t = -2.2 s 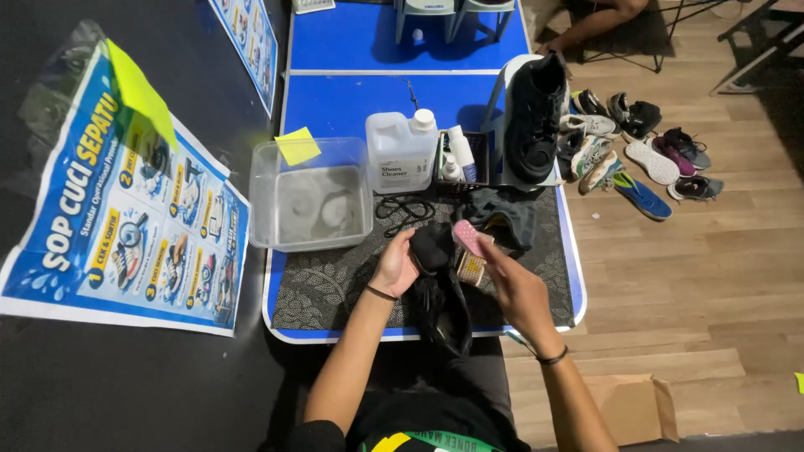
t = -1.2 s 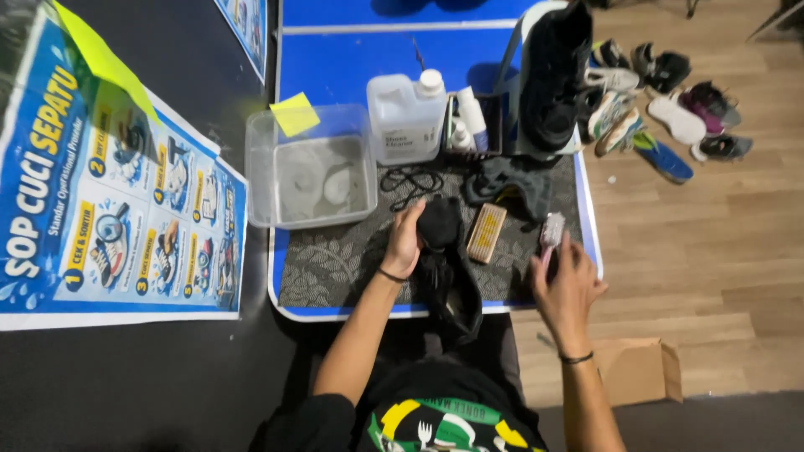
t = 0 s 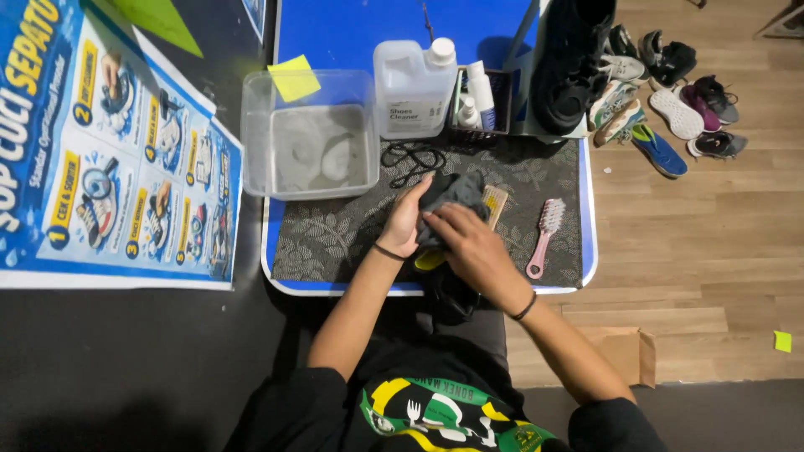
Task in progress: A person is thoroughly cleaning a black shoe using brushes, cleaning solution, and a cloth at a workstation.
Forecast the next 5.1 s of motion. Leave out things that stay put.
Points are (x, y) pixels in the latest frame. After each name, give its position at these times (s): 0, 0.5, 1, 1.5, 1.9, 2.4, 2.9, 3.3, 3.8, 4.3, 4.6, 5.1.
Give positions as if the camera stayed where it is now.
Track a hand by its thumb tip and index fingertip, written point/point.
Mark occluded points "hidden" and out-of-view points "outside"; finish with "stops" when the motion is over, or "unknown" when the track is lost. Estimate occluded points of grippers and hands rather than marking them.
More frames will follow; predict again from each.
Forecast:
black shoe: (450, 279) (455, 269) (453, 262) (454, 257) (454, 262) (453, 251) (452, 267) (455, 259) stops
dark grey and yellow cloth: (452, 205) (448, 203) (442, 210) (456, 174) (442, 209) (454, 175) (445, 214) (441, 204) (465, 169) (438, 185) (449, 167) (446, 196)
left hand: (426, 171)/(440, 176) (430, 178)/(451, 181) (430, 171)/(447, 172) (428, 172)/(447, 171) (434, 169)/(450, 177) (425, 170)/(450, 170) (425, 169)/(445, 177) (418, 173)/(444, 173) (416, 181)/(430, 172) (423, 172)/(445, 164) (421, 187)/(431, 173) (427, 180)/(448, 174)
right hand: (451, 253)/(427, 218) (473, 196)/(451, 164) (459, 218)/(441, 217) (476, 171)/(462, 149) (470, 223)/(439, 201) (483, 179)/(467, 156) (460, 251)/(437, 207) (459, 202)/(436, 183) (479, 167)/(479, 139) (438, 201)/(428, 189) (451, 159)/(452, 147) (454, 214)/(445, 206)

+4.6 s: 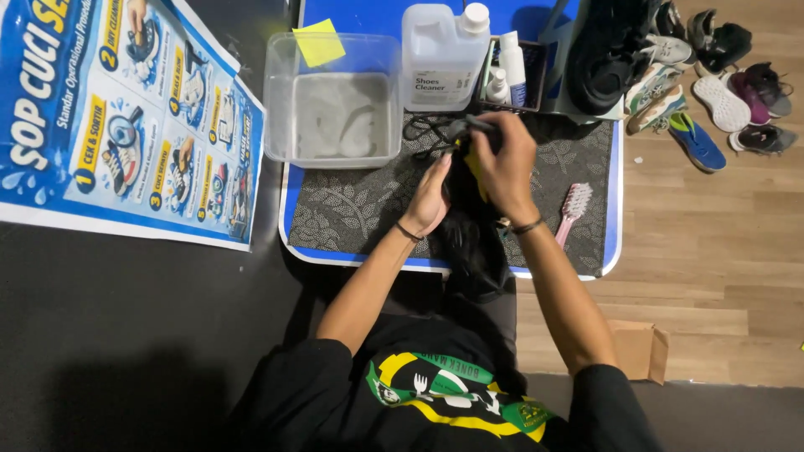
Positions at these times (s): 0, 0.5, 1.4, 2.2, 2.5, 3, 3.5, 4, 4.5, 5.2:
dark grey and yellow cloth: (474, 141) (468, 173) (497, 174) (455, 167) (467, 197) (458, 162) (465, 163) (477, 202) (559, 128) (525, 151)
left hand: (442, 162)/(453, 148) (449, 154)/(471, 149) (444, 156)/(468, 153) (445, 152)/(466, 151) (455, 148)/(476, 150) (437, 150)/(443, 140) (460, 156)/(472, 155) (461, 152)/(480, 152) (470, 172)/(474, 168) (472, 258)/(455, 205)
right hand: (476, 133)/(478, 120) (475, 192)/(465, 182) (493, 160)/(493, 143) (463, 183)/(458, 179) (477, 208)/(471, 202) (462, 169)/(458, 162) (474, 177)/(471, 164) (488, 216)/(481, 209) (565, 152)/(580, 121) (489, 193)/(489, 177)

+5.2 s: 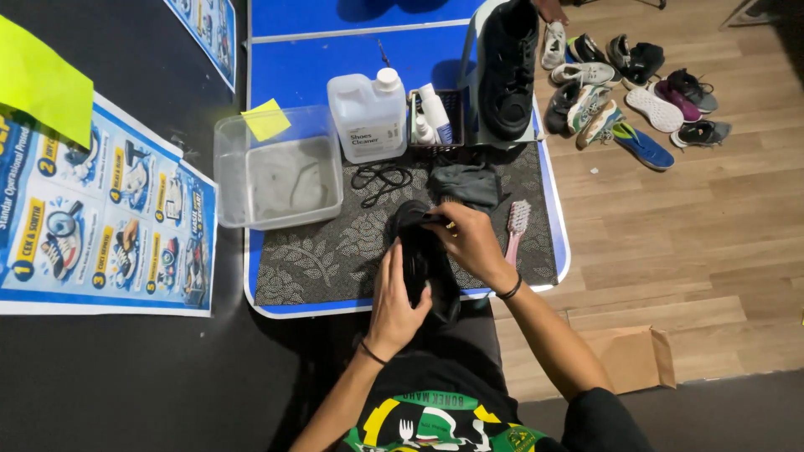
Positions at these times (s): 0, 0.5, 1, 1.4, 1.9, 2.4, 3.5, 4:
black shoe: (425, 260) (421, 265) (418, 265) (415, 255) (407, 241) (406, 235) (402, 232) (400, 231)
left hand: (425, 290)/(399, 243) (398, 279)/(388, 238) (390, 273)/(393, 248) (395, 258)/(409, 244) (414, 244)/(431, 244) (421, 274)/(424, 248) (433, 269)/(420, 273) (434, 269)/(424, 273)
right hand: (431, 227)/(426, 213) (443, 256)/(425, 259) (447, 252)/(428, 249) (422, 218)/(425, 208) (428, 202)/(432, 194) (432, 203)/(438, 196) (421, 224)/(414, 211) (408, 229)/(402, 216)

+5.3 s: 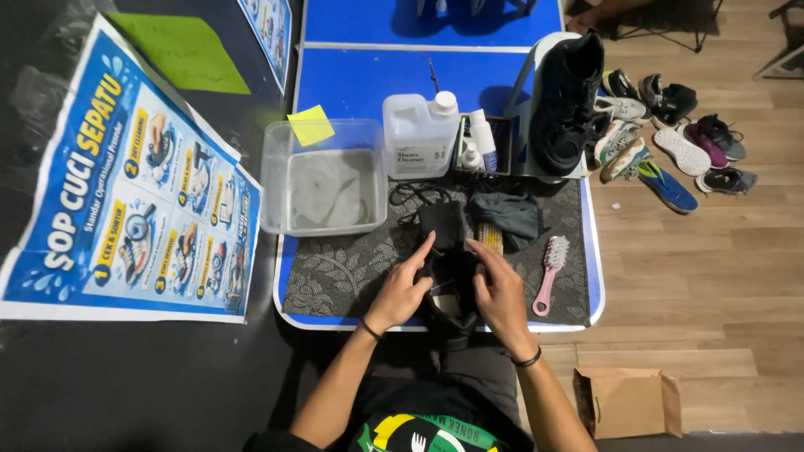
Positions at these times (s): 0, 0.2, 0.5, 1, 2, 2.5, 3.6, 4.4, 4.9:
black shoe: (447, 279) (449, 274) (450, 277) (454, 278) (453, 283) (454, 298) (447, 297) (455, 291) (458, 288)
pink handled brush: (550, 272) (550, 272) (550, 272) (550, 270) (550, 246) (343, 189) (337, 178) (331, 168) (336, 163)
left hand: (426, 282)/(431, 234) (427, 286)/(431, 239) (431, 286)/(436, 236) (440, 280)/(458, 277) (441, 283)/(470, 262) (460, 277)/(462, 256) (449, 275)/(454, 269) (452, 269)/(448, 274) (449, 272)/(442, 273)
right hand: (480, 272)/(466, 238) (483, 272)/(469, 251) (484, 274)/(475, 257) (528, 302)/(552, 276) (552, 279)/(546, 284) (375, 202)/(371, 200) (355, 202)/(361, 207) (343, 179)/(349, 178) (349, 173)/(339, 162)

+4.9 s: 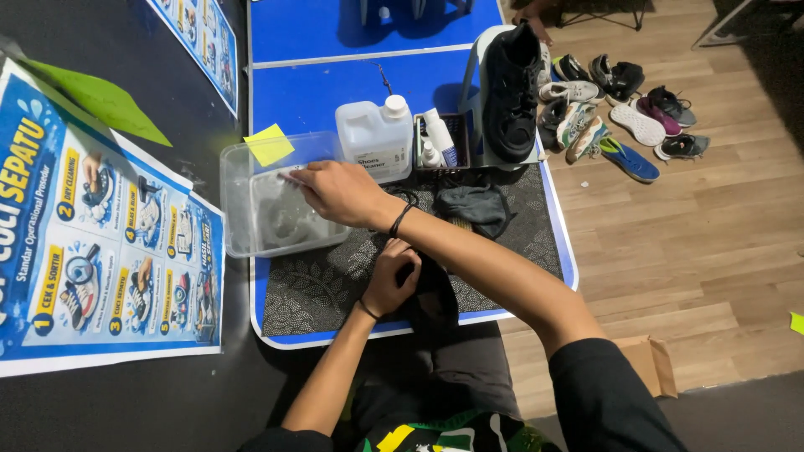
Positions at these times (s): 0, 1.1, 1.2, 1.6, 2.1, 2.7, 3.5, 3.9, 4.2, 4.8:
black shoe: (432, 286) (428, 291) (426, 289) (421, 281) (415, 274) (416, 273) (417, 269) (413, 268) (409, 273) (417, 270)
pink handled brush: (291, 180) (293, 182) (286, 186) (307, 187) (484, 219) (443, 281) (420, 292) (416, 275) (420, 277) (419, 266)
left hand: (420, 272)/(415, 273) (426, 293)/(413, 267) (426, 294)/(414, 268) (424, 296)/(412, 272) (418, 294)/(407, 273) (412, 282)/(393, 267) (404, 278)/(402, 287) (407, 280)/(401, 290) (385, 239)/(378, 235) (422, 222)/(415, 226)
right hand: (304, 188)/(294, 179) (298, 183)/(289, 181) (296, 188)/(287, 185) (337, 170)/(324, 171) (530, 225)/(509, 217) (478, 292)/(462, 285) (453, 325)/(424, 306) (459, 306)/(428, 281) (455, 314)/(430, 281) (453, 301)/(427, 264)

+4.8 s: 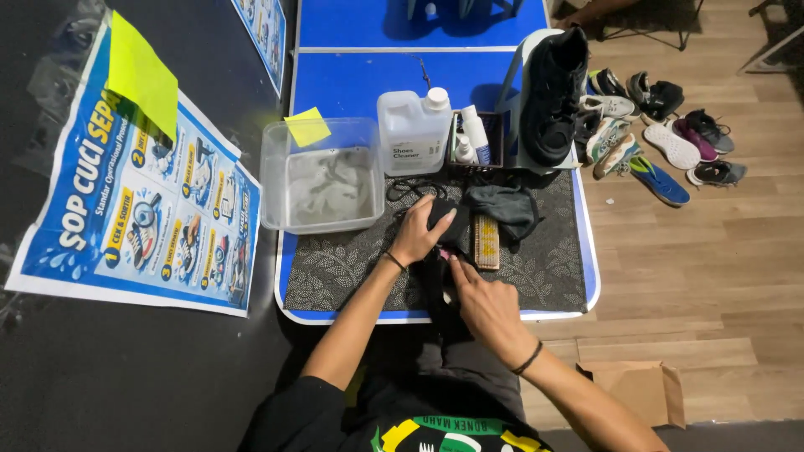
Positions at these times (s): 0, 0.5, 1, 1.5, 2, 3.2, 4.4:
pink handled brush: (446, 256) (445, 253) (447, 261) (446, 262) (451, 280) hidden hidden
left hand: (453, 214)/(445, 218) (432, 202)/(432, 230) (428, 206)/(422, 230) (409, 209)/(430, 232) (413, 207)/(429, 235) (422, 205)/(429, 239) (440, 205)/(423, 233)
right hand: (477, 294)/(454, 256) (465, 282)/(454, 254) (466, 289)/(447, 259) (462, 292)/(450, 270) (465, 304)/(454, 286) (455, 289)/(451, 263) (461, 304)/(452, 282)

